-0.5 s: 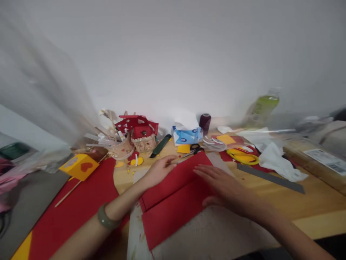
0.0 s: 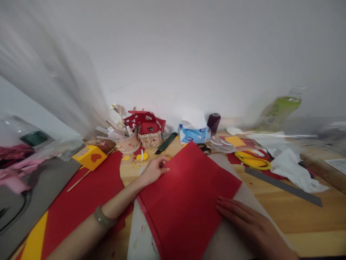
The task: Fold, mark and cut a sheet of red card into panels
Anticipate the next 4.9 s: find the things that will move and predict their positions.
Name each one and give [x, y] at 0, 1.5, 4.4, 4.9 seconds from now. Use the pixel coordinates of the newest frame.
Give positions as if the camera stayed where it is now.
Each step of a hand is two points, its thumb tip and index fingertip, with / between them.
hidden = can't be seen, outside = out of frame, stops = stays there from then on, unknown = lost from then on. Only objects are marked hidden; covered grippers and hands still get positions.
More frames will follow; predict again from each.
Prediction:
creased red card sheet: [188, 199] [182, 191] [188, 201] [188, 195]
left hand: [171, 166]/[170, 164] [174, 169]/[190, 165] unknown
right hand: [235, 218]/[216, 209] [223, 205]/[202, 201] [229, 230]/[216, 218] [234, 216]/[218, 204]

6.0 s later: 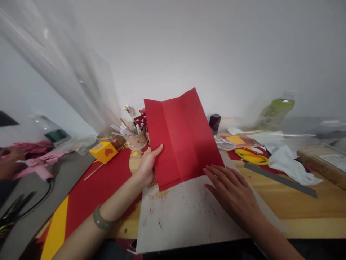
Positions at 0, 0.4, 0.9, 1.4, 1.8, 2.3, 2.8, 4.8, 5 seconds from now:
creased red card sheet: [181, 141] [182, 141] [184, 139] [204, 156] [206, 167] [201, 172] [201, 172] [174, 183] [172, 184]
steel ruler: [279, 179] [279, 179] [279, 179] [279, 179] [279, 179] [279, 179] [279, 179] [271, 175] [272, 174]
red card piece with heart cutouts: [141, 119] [141, 119] [141, 119] [141, 119] [141, 119] [154, 120] [153, 112] [155, 117] [155, 117]
left hand: [165, 145]/[164, 141] [164, 145]/[167, 142] [166, 146]/[167, 144] [184, 161]/[186, 157] [188, 162]/[191, 162] [150, 124]/[147, 112] [139, 100]/[143, 97] [210, 225]/[216, 209] [212, 217]/[215, 204]
right hand: [209, 181]/[203, 170] [209, 180]/[201, 171] [208, 180]/[203, 178] [231, 214]/[214, 206] [219, 222]/[204, 214] [212, 215]/[201, 209] [211, 215]/[201, 209] [274, 175]/[272, 173] [275, 173]/[272, 173]

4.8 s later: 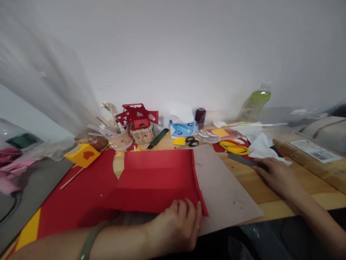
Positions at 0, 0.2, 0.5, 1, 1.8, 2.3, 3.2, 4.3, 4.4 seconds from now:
creased red card sheet: [159, 181] [158, 182] [157, 184] [157, 184] [157, 183] [155, 186] [156, 181] stops
steel ruler: [251, 163] [251, 162] [209, 180] [194, 182] [195, 177] [195, 173] [183, 175] [192, 176] [193, 176]
left hand: [194, 219]/[200, 202] [197, 211]/[200, 197] [191, 218]/[192, 204] [186, 212]/[188, 205] [182, 207]/[188, 198] [181, 212]/[187, 200] [181, 210]/[188, 201] [180, 207]/[187, 199] [181, 207]/[188, 199]
right hand: [254, 163]/[252, 162] [254, 161]/[252, 161] [231, 187]/[217, 181] [215, 197]/[197, 188] unknown

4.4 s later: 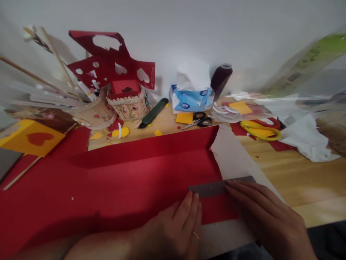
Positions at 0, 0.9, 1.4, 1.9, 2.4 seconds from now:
left hand: [197, 228]/[202, 207] [200, 225]/[202, 205] [203, 225]/[203, 207] [201, 222]/[203, 206] [204, 229]/[203, 207]

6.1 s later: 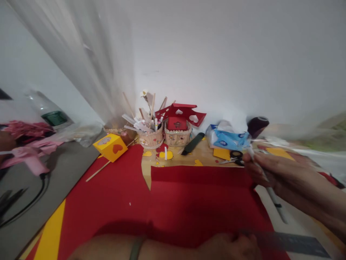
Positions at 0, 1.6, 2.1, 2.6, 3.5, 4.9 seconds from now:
creased red card sheet: [203, 206] [197, 211] [196, 210] [190, 211] [184, 213] [187, 210]
steel ruler: [287, 243] [283, 243] [269, 239] [304, 237] [245, 235] [281, 240]
white pencil: [268, 186] hidden [321, 234] [294, 244] [307, 245] outside
left hand: [246, 257]/[251, 249] outside/[260, 254] outside/[260, 255] outside/[259, 255] outside/[259, 252] outside/[259, 255]

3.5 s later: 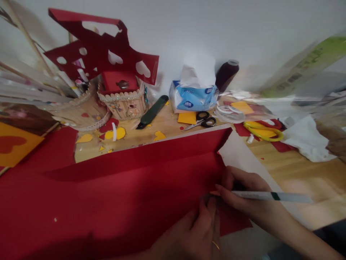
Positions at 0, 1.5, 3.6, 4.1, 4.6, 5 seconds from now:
creased red card sheet: [143, 196] [146, 194] [267, 175] [251, 183] [249, 180] [247, 180]
steel ruler: [207, 198] [238, 193] hidden [228, 210] [215, 207] [218, 216]
white pencil: [262, 196] [317, 188] hidden [283, 236] [257, 245] [254, 251]
left hand: [216, 230]/[218, 209] [217, 233]/[217, 213] [185, 178]/[181, 180] [195, 234]/[195, 224] [186, 259]/[190, 239] outside/[193, 241]
right hand: [215, 184]/[232, 195] [259, 167]/[263, 178] unknown

